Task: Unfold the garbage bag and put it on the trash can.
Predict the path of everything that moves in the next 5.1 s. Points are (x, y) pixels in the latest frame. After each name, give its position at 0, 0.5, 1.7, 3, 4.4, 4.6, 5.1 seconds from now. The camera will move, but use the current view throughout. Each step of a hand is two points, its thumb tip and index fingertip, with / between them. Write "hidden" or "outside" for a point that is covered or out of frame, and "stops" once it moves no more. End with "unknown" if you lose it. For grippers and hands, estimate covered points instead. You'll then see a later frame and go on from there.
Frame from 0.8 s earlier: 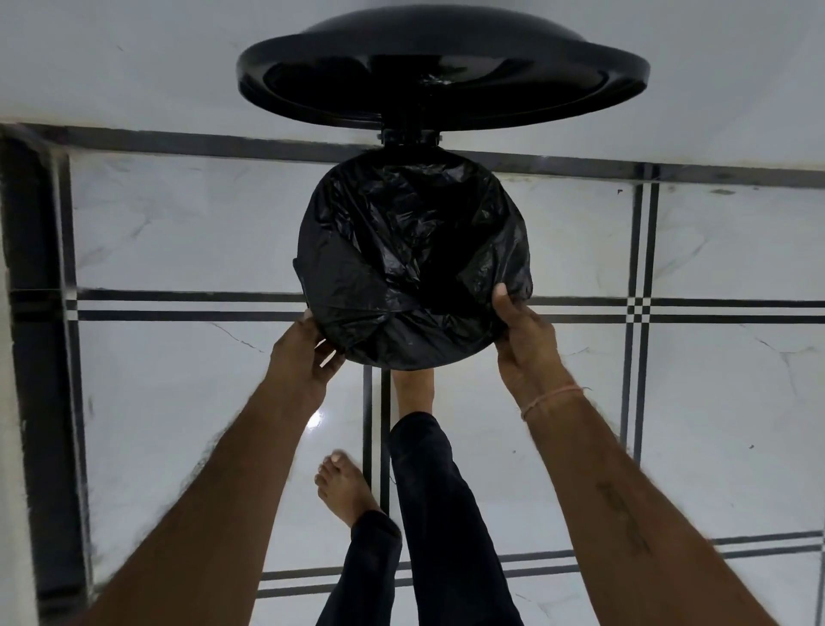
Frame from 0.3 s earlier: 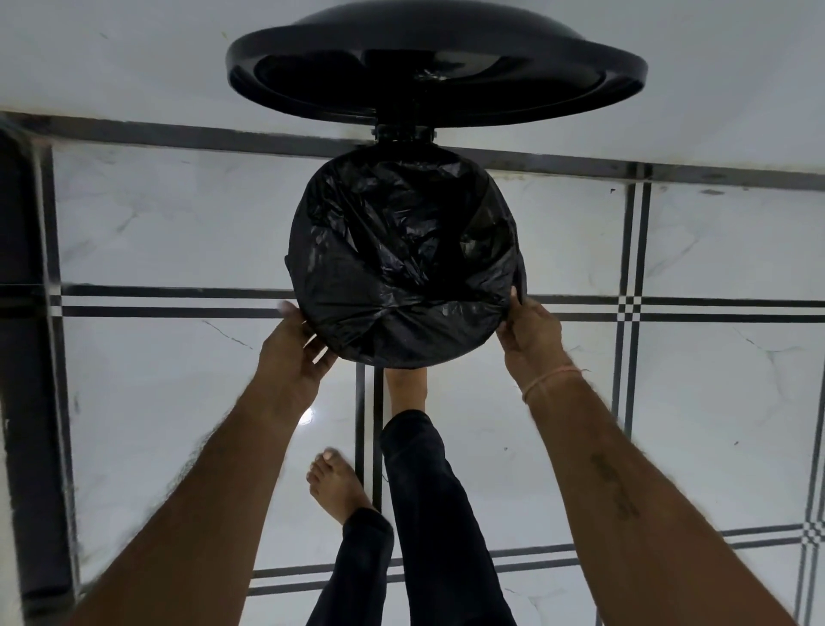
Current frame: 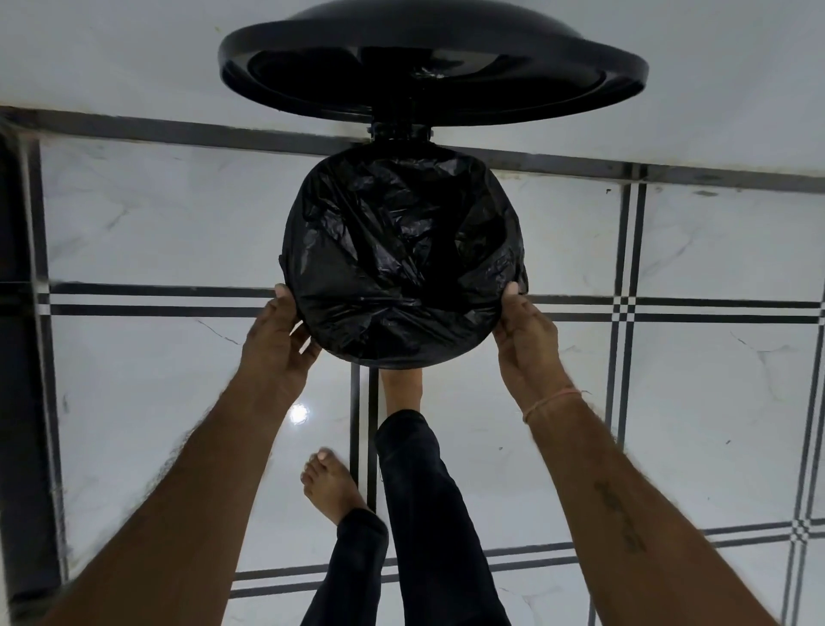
left hand: (286, 279)/(306, 285) (283, 266)/(309, 273) (282, 268)/(313, 276) (289, 273)/(312, 275) (269, 295)/(309, 294) (320, 328)/(335, 322) (343, 343)/(359, 338)
right hand: (503, 290)/(492, 293) (524, 266)/(534, 272) (447, 246)/(459, 198) (512, 223)/(488, 246) (526, 286)/(496, 294) (494, 314)/(486, 313) (475, 337)/(463, 335)

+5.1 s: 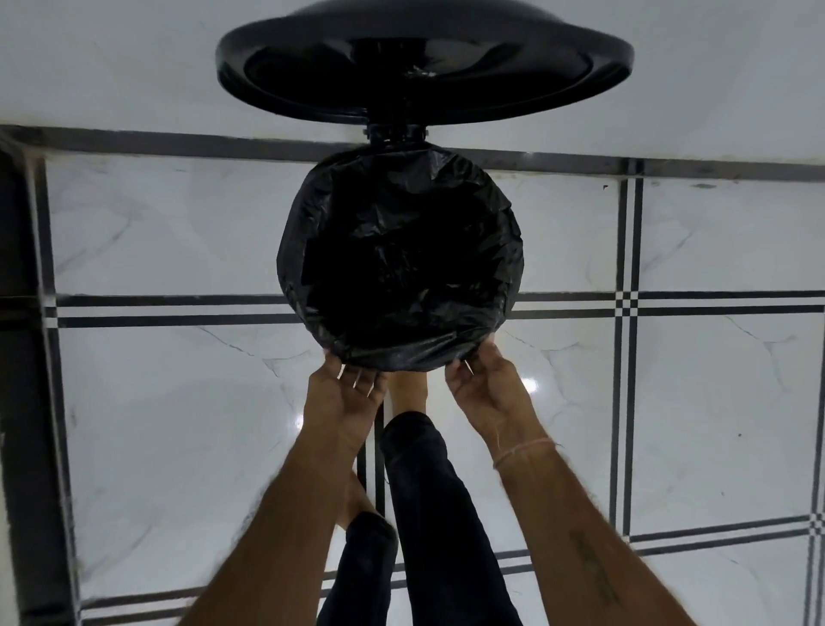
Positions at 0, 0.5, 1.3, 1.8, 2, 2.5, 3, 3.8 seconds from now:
left hand: (345, 345)/(361, 338) (297, 299)/(325, 303) (290, 284)/(283, 278) (282, 263)/(282, 246) (287, 247)/(305, 229) (303, 179)/(315, 196) (319, 142)/(329, 177) (256, 163)/(271, 185)
right hand: (476, 335)/(464, 333) (497, 303)/(475, 306) (517, 273)/(506, 282) (521, 261)/(511, 251) (507, 213)/(492, 252) (470, 149)/(456, 181) (450, 131)/(450, 172) (537, 148)/(521, 160)

